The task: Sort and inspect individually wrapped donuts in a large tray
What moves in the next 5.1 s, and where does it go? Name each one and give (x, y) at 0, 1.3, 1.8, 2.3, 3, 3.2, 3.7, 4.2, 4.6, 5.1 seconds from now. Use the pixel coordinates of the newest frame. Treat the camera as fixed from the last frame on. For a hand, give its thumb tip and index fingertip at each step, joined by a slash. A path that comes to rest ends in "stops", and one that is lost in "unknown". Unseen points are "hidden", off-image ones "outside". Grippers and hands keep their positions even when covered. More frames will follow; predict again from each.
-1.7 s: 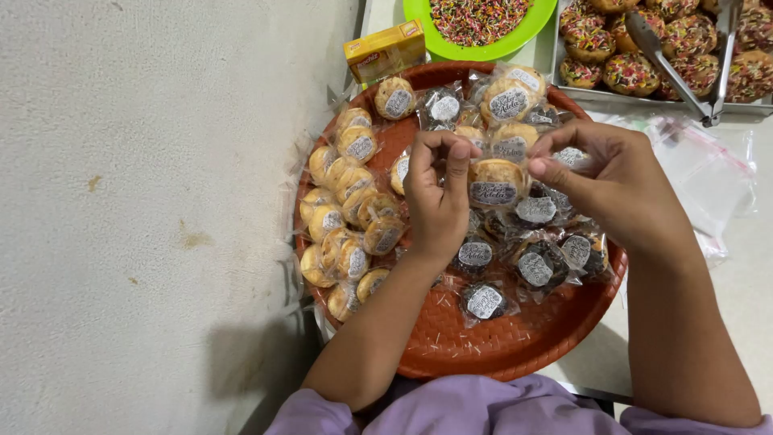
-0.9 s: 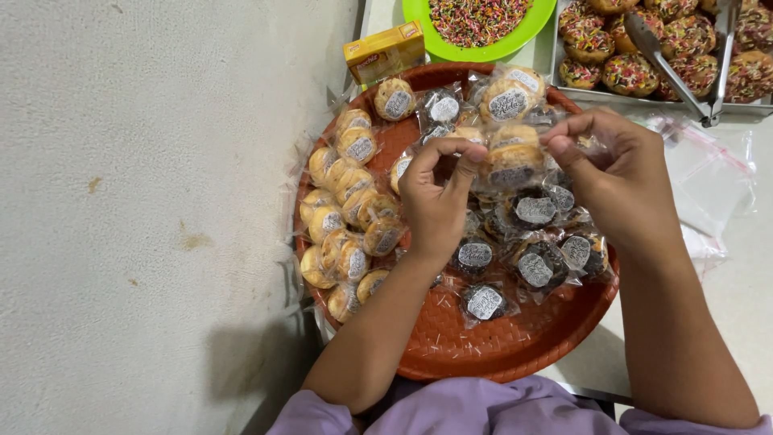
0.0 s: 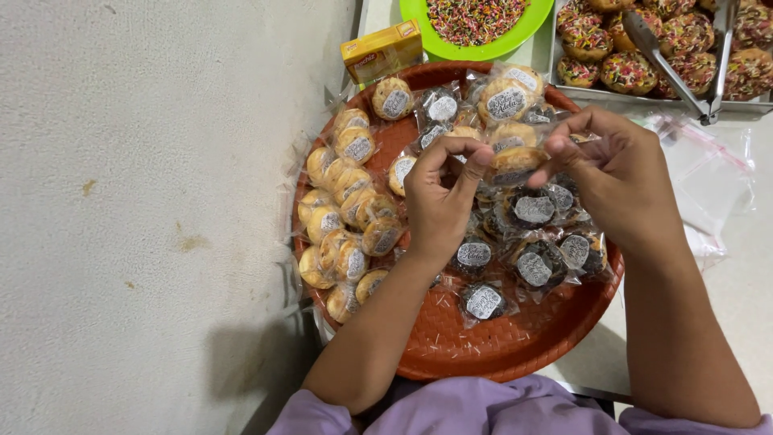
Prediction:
wrapped golden donut with label: (516, 164) (508, 148) (510, 144) (517, 150) (530, 166) (501, 148) (458, 184) (445, 192) stops
left hand: (484, 155)/(486, 154) (473, 154)/(471, 174) (474, 160)/(466, 184) (511, 171)/(490, 124) (509, 169)/(508, 151) (471, 147)/(471, 132) (457, 158)/(448, 137) (431, 152)/(419, 116) (361, 111)/(369, 115) (365, 104)/(383, 105)
right hand: (545, 137)/(550, 148) (539, 135)/(548, 159) (541, 143)/(560, 169) (566, 132)/(571, 134) (545, 177)/(553, 145) (564, 147)/(568, 132) (586, 121)/(575, 135) (522, 153)/(517, 162) (558, 135)/(553, 144) (563, 135)/(559, 146)

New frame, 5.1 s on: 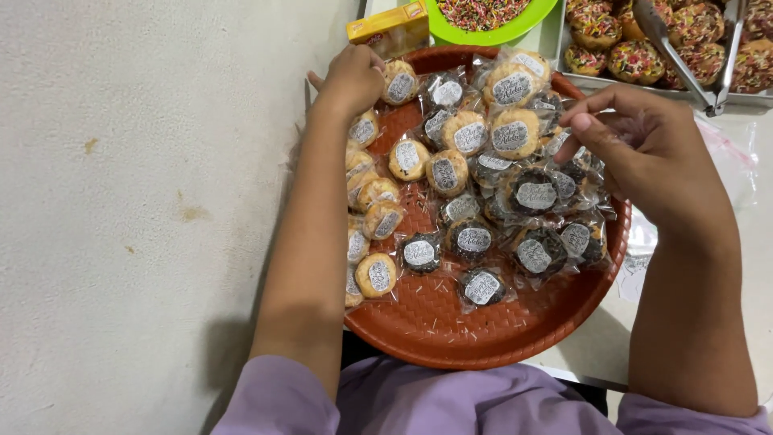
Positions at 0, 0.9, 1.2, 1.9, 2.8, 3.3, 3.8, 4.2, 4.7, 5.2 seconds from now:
wrapped golden donut with dark specks: (397, 82) (540, 152) (552, 133) (543, 133) (542, 155) (543, 157) (543, 155) (540, 157) (529, 163) (524, 163)
left hand: (369, 84)/(388, 85) (539, 115)/(529, 79) (544, 122)/(506, 54) (522, 130)/(522, 114) (528, 142)/(523, 124) (536, 151)/(534, 134) (535, 150)/(537, 139) (536, 150)/(535, 141) (536, 156)/(531, 143) (522, 151)/(531, 142)
right hand: (570, 116)/(565, 128) (568, 157)/(574, 149) (582, 138)/(590, 140) (594, 138)/(602, 108) (573, 147)/(591, 143) (568, 142)/(568, 127) (566, 153)/(567, 158) (535, 159)/(548, 139) (534, 166)/(545, 155) (538, 160)/(549, 163)

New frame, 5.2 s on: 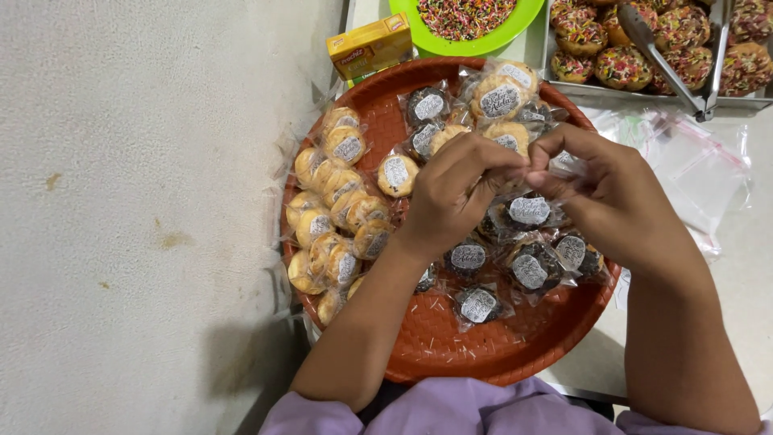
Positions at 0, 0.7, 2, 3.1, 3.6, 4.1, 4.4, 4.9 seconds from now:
wrapped golden donut with dark specks: (512, 184) (513, 185) (525, 186) (501, 175) (483, 155) (485, 162) (482, 158) (474, 155)
left hand: (509, 169)/(518, 162) (518, 167)/(523, 155) (520, 181)/(515, 164) (489, 152)/(488, 146) (454, 137)/(449, 130) (465, 130)/(462, 126) (455, 135)/(450, 129) (450, 135)/(446, 127)
right hand: (526, 179)/(538, 182) (520, 180)/(531, 175) (709, 69)/(712, 95) (698, 71)/(685, 110) (516, 249)/(521, 240) (523, 302)/(512, 283) (533, 243)/(522, 252) (562, 138)/(526, 139)

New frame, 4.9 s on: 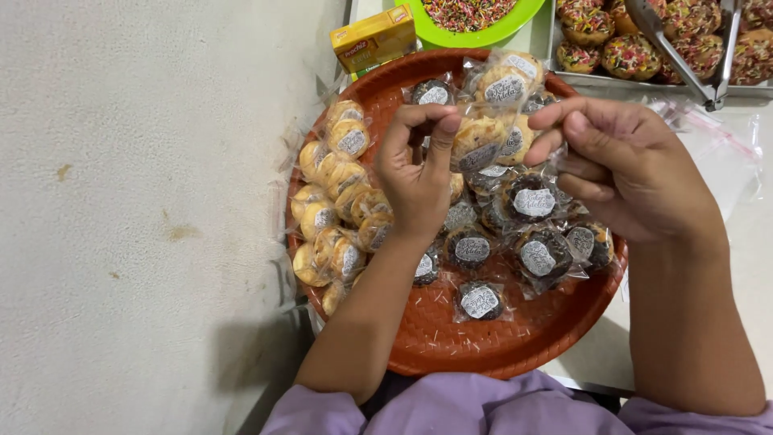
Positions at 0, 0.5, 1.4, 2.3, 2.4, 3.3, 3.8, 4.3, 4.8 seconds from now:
wrapped golden donut with dark specks: (478, 144) (484, 146) (497, 151) (516, 134) (514, 134) (510, 138) (510, 142) (509, 142) (517, 140)
left hand: (454, 123)/(450, 116) (462, 125)/(458, 119) (470, 128)/(465, 121) (478, 130)/(477, 113) (480, 129)/(474, 110) (484, 134)/(488, 118) (514, 146)/(509, 137) (450, 113)/(447, 120) (443, 124)/(448, 91)
right hand: (567, 126)/(531, 127) (592, 123)/(602, 132) (575, 96)/(562, 102) (557, 109)/(561, 123) (557, 112)/(559, 124) (547, 122)/(553, 130) (533, 140)/(534, 151) (546, 132)/(547, 145) (561, 126)/(565, 141)

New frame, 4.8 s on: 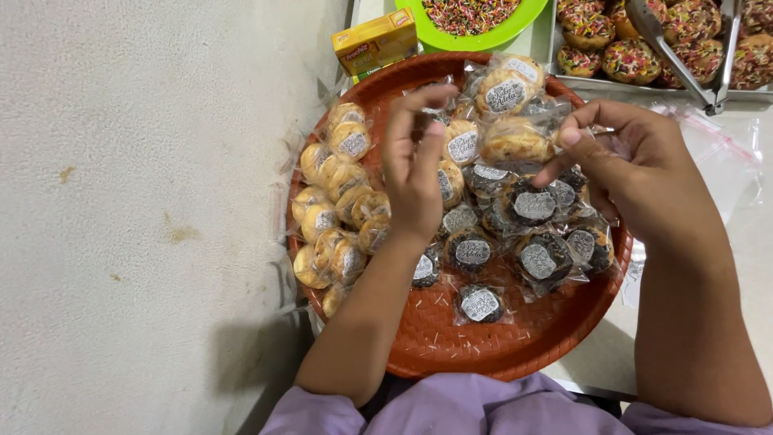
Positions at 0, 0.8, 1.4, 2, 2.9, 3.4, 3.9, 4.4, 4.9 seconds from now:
wrapped golden donut with dark specks: (517, 144) (518, 141) (508, 139) (511, 124) (508, 116) (511, 124) (523, 123) (538, 146) (429, 101)
left hand: (443, 128)/(448, 95) (485, 128)/(485, 135) (478, 126)/(475, 133) (477, 127)/(476, 131) (469, 136)/(465, 153) (502, 142)/(451, 96) (506, 147)/(486, 97) (471, 158)/(485, 96) (422, 101)/(399, 85)
right hand: (561, 131)/(564, 145) (559, 116)/(565, 135) (549, 125)/(561, 134) (551, 114)/(551, 138) (548, 129)/(561, 142) (548, 136)/(556, 154) (566, 103)/(557, 135) (563, 138)/(560, 117) (673, 105)/(649, 149)

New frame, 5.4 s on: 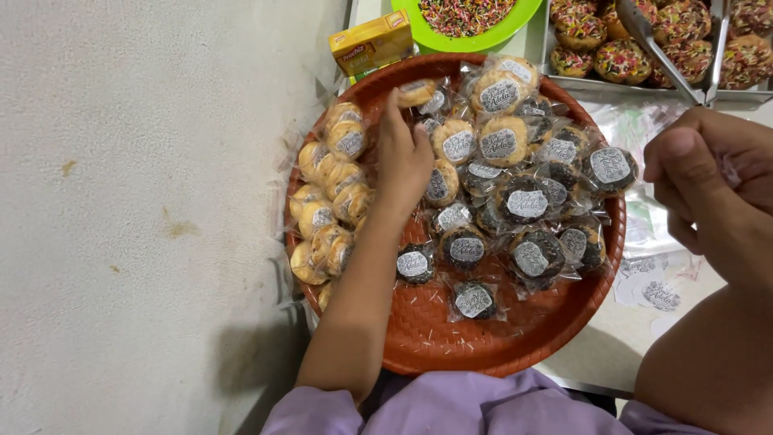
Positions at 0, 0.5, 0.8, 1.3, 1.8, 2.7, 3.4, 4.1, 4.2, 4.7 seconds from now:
wrapped golden donut with dark specks: (417, 94) (400, 107) stops
wrapped golden donut with label: (373, 231) (373, 231) (373, 231) (390, 231) (555, 180) (525, 163) (523, 172) (522, 176) stops
left hand: (421, 126)/(391, 89) (362, 126)/(348, 99) (366, 213)/(345, 195) (387, 224)/(396, 217) (538, 150)/(520, 111) (505, 136)/(506, 133) (522, 156)/(519, 139) (532, 161)/(526, 150) stops
right hand: (672, 136)/(650, 183) (673, 144)/(658, 192) (647, 157)/(650, 199) (561, 191)/(580, 204) (544, 212)/(540, 172) (679, 60)/(666, 110) (609, 95)/(603, 124) (529, 186)/(549, 169) (544, 165)/(549, 154) (529, 170)/(545, 161)

